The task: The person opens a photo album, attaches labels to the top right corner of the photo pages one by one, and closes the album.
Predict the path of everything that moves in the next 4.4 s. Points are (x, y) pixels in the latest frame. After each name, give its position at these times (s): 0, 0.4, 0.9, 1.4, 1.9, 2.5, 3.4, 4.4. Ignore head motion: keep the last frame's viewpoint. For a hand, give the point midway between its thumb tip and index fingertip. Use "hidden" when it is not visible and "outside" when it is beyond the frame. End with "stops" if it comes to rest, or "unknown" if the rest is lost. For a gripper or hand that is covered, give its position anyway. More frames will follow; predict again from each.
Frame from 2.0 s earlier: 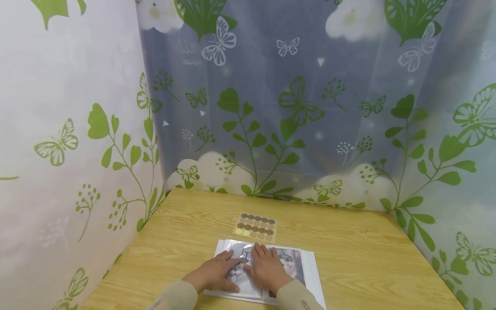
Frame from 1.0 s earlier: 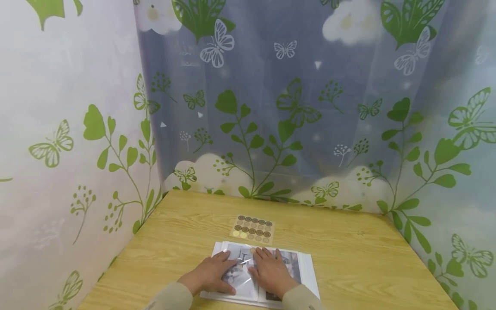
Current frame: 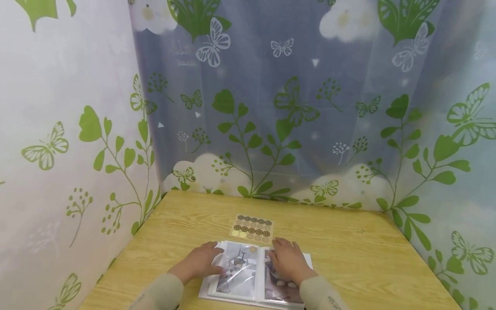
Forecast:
left hand: (226, 256) (228, 244) (232, 234) (237, 227) (241, 229) (241, 230) (244, 229) (246, 227)
right hand: (270, 242) (281, 239) (286, 236) (278, 234) (272, 235) (270, 239) stops

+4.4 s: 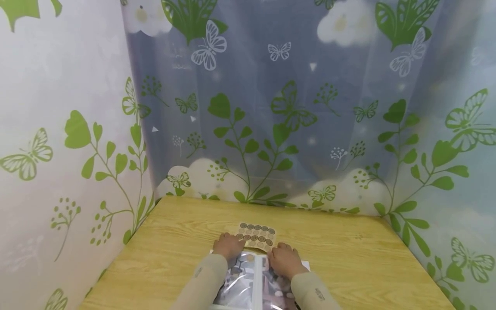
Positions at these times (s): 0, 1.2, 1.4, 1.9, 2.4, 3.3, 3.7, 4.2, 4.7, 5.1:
sheet of round stickers: (257, 236) (258, 233) (259, 231) (257, 232) (261, 221) (271, 222) (270, 224) (268, 226) (261, 224) (259, 225)
left hand: (242, 234) (245, 230) (246, 227) (242, 224) (256, 215) (255, 221) (261, 227) (260, 230) (260, 234) (263, 235)
right hand: (269, 248) (265, 242) (266, 241) (267, 242) (275, 237) (290, 235) (289, 234) (289, 228) (267, 233) (265, 235)

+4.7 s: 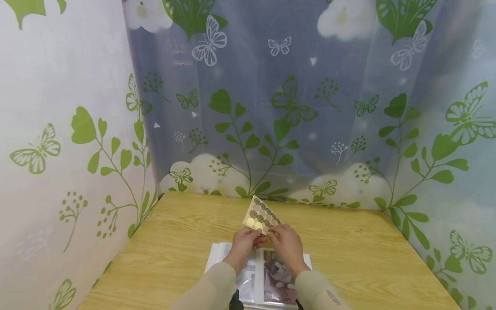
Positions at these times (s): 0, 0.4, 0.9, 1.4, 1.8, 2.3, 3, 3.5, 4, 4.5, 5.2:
sheet of round stickers: (262, 218) (261, 219) (258, 221) (260, 220) (257, 222) (257, 222) (259, 222) (257, 225) (251, 225) stops
round tan sticker: hidden hidden hidden hidden hidden hidden hidden (279, 230) (293, 234) (296, 238) (297, 241)
left hand: (262, 227) (264, 229) (265, 231) (265, 231) (265, 231) (266, 231) (264, 230) (258, 226) (245, 223) (247, 227) (264, 248)
right hand: (268, 227) (266, 229) (265, 231) (268, 231) (266, 231) (266, 232) (270, 230) (280, 227) (293, 231) (297, 234) (298, 237)

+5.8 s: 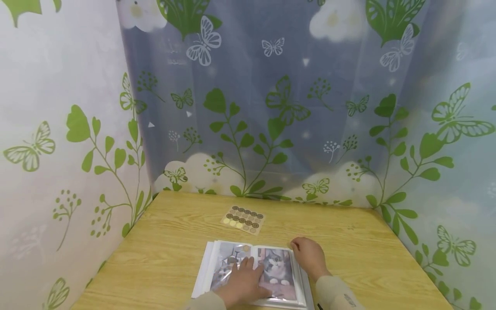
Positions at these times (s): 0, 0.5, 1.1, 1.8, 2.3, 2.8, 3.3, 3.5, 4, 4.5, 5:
right hand: (289, 240) (285, 241) (283, 247) (280, 253) (277, 255) (274, 253) (275, 256) (277, 257) (279, 255) (278, 252) (275, 252)

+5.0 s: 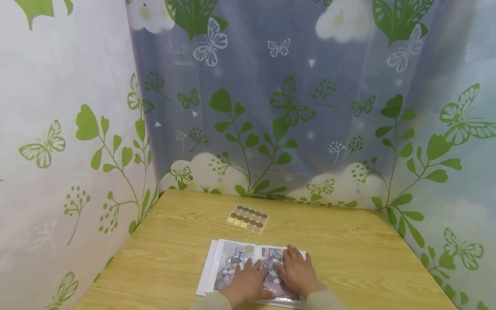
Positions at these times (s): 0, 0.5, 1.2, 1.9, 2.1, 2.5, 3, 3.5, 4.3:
right hand: (279, 252) (281, 255) (285, 255) (281, 253) (279, 251) (279, 252) (285, 256) (296, 257) (295, 259)

